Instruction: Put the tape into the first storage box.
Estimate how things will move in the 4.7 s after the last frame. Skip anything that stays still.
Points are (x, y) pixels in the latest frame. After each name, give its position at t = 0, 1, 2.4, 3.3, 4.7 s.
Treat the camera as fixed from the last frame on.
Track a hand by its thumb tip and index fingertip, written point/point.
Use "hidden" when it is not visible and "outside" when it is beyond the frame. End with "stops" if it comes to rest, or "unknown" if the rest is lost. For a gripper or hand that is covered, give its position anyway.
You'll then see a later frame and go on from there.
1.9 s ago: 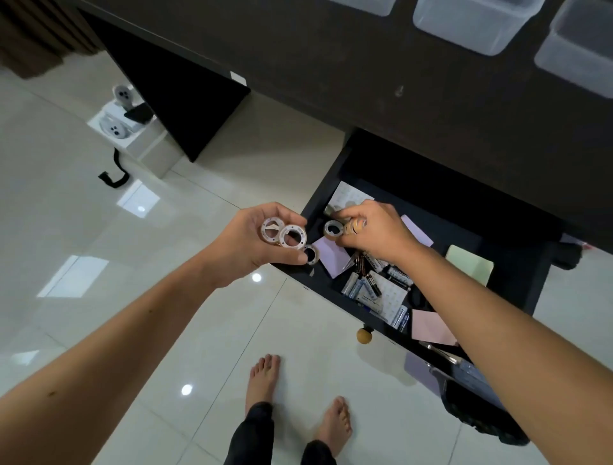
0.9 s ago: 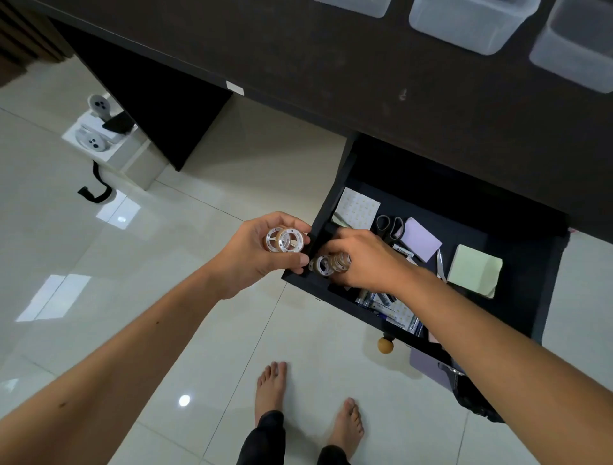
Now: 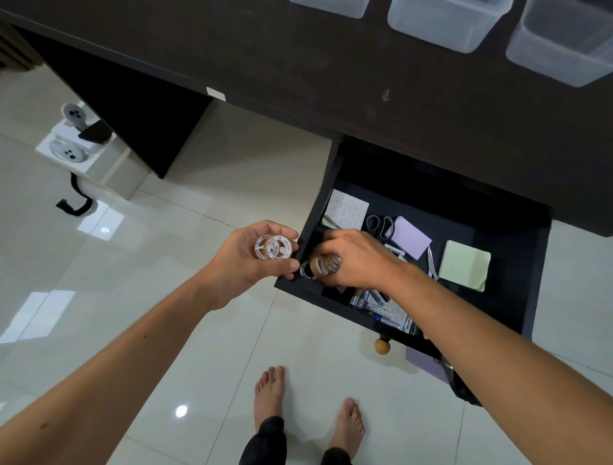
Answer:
bunch of white-cored tape rolls: (273, 247) (273, 249) (272, 249) (272, 248) (361, 250)
stack of amber tape rolls: (326, 265) hidden (345, 272) (343, 262) (424, 246)
single amber tape roll: (307, 270) (314, 270) (315, 274) (315, 271) (382, 233)
left hand: (295, 269)/(294, 243) (295, 268)/(294, 243) (296, 266)/(294, 243) (294, 266)/(294, 243) (383, 234)/(382, 240)
right hand: (318, 277)/(308, 253) (314, 272)/(316, 262) (322, 277)/(314, 271) (324, 278)/(314, 259) (394, 238)/(396, 232)

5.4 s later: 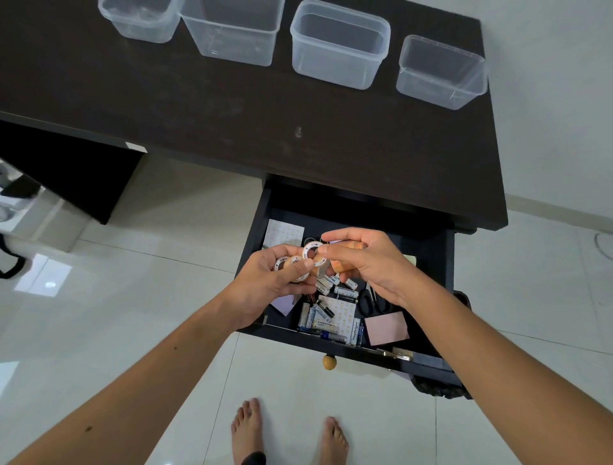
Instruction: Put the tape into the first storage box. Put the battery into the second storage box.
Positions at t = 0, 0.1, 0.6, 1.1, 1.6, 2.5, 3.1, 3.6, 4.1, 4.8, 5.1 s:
bunch of white-cored tape rolls: (291, 267) (287, 261) (267, 232) (196, 147) (140, 59) outside outside outside outside hidden hidden
stack of amber tape rolls: (347, 257) (346, 256) (339, 233) (280, 143) (231, 36) outside (150, 2) (149, 8) (149, 8) hidden hidden
single amber tape roll: (314, 253) (313, 252) (295, 229) (225, 134) (167, 38) outside outside hidden hidden hidden hidden
left hand: (310, 263)/(312, 260) (311, 261)/(313, 257) (288, 238)/(293, 227) (216, 142)/(223, 138) (159, 42)/(165, 47) outside outside outside (219, 78)/(214, 51) (333, 268)/(336, 248) (324, 282)/(331, 265)
right hand: (320, 251)/(322, 240) (320, 250)/(320, 238) (310, 230)/(309, 222) (250, 153)/(254, 132) (200, 38)/(203, 20) outside outside outside (279, 93)/(279, 64) (365, 280)/(366, 258) (348, 287)/(348, 270)

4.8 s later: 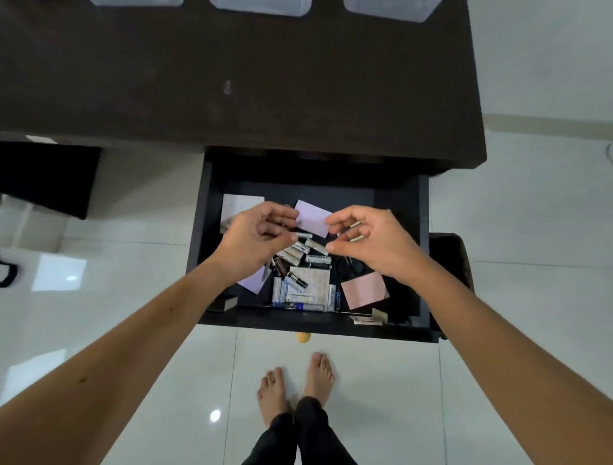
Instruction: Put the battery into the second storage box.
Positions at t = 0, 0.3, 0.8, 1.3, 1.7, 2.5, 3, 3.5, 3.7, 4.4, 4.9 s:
bunch of white, blue and black batteries: (291, 253) (291, 253) (291, 254) (294, 256) (294, 259) (278, 243) (272, 244) (265, 252) (264, 256) (266, 261) (266, 255)
bunch of mostly white batteries: (318, 253) (318, 253) (318, 253) (323, 256) (329, 246) (319, 247) (331, 242) (326, 258) (317, 262) (324, 267) (321, 274)
left hand: (293, 240)/(295, 218) (292, 255)/(298, 235) (289, 260)/(300, 235) (292, 259)/(298, 240) (284, 262)/(294, 249) (277, 248)/(283, 237) (277, 248)/(282, 239) (284, 258)/(281, 255) (285, 269)/(281, 264) (277, 277)/(280, 263) (285, 275)/(275, 264)
right hand: (330, 248)/(329, 224) (318, 256)/(316, 238) (313, 260)/(313, 245) (317, 262)/(313, 247) (324, 252)/(314, 241) (302, 252)/(306, 246) (314, 251)/(317, 245) (308, 269)/(310, 268) (293, 279)/(299, 269) (311, 269)/(300, 263) (299, 297)/(297, 282)

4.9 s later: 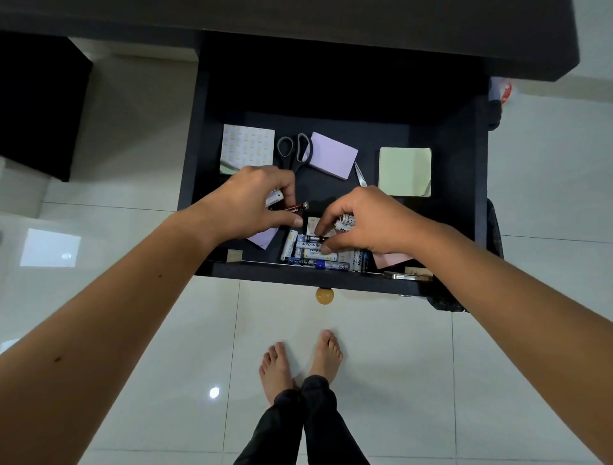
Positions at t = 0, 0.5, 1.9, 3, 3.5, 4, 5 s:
bunch of white, blue and black batteries: (277, 199) (279, 211) (288, 214) (286, 230) (283, 208) (281, 211) (277, 219)
bunch of mostly white batteries: (345, 223) (353, 219) (376, 215) (376, 200) (359, 246) (366, 236) (382, 231)
left hand: (300, 224)/(288, 210) (296, 224)/(302, 221) (300, 224)/(320, 217) (298, 254)/(303, 242) (306, 231)/(317, 212) (302, 237)/(298, 226) (296, 251)/(297, 231)
right hand: (319, 250)/(315, 233) (332, 232)/(322, 224) (358, 224)/(345, 220) (351, 216)/(340, 200) (339, 265)/(325, 258) (345, 251)/(328, 242) (358, 264)/(359, 243)

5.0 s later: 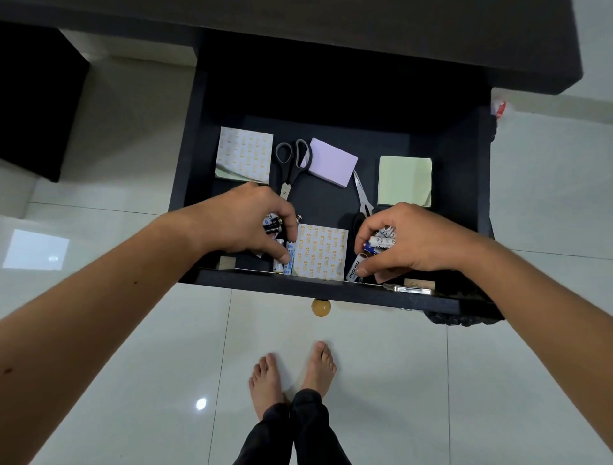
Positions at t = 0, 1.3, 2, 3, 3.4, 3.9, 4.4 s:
bunch of white, blue and black batteries: (273, 225) (279, 225) (268, 230) (270, 223) (272, 213) (276, 215) (272, 208)
bunch of mostly white batteries: (381, 241) (390, 239) (385, 247) (369, 253) (371, 249) (386, 228) (406, 211)
left hand: (291, 259)/(294, 239) (312, 233)/(295, 234) (283, 260)/(293, 234) (295, 253)/(285, 238) (302, 232)/(296, 228) (305, 216)/(291, 227) (301, 228)/(293, 223)
right hand: (356, 274)/(357, 253) (364, 254)/(366, 248) (365, 265)/(351, 252) (343, 277)/(344, 267) (347, 268)/(349, 265) (354, 239)/(342, 225) (365, 217)/(375, 215)

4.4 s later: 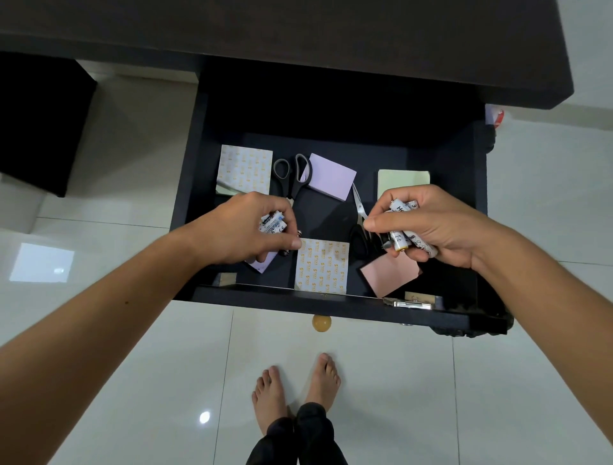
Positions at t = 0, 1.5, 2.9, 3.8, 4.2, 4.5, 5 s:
bunch of white, blue and black batteries: (273, 223) (283, 230) (137, 194) (58, 85) outside outside outside
bunch of mostly white batteries: (405, 225) (387, 228) (326, 182) (387, 9) outside outside outside
left hand: (301, 243)/(294, 238) (300, 241)/(315, 219) (184, 204)/(188, 183) (138, 81)/(129, 114) outside outside outside
right hand: (364, 231)/(374, 229) (357, 242)/(347, 229) (287, 190)/(294, 189) (298, 18)/(324, 67) unknown

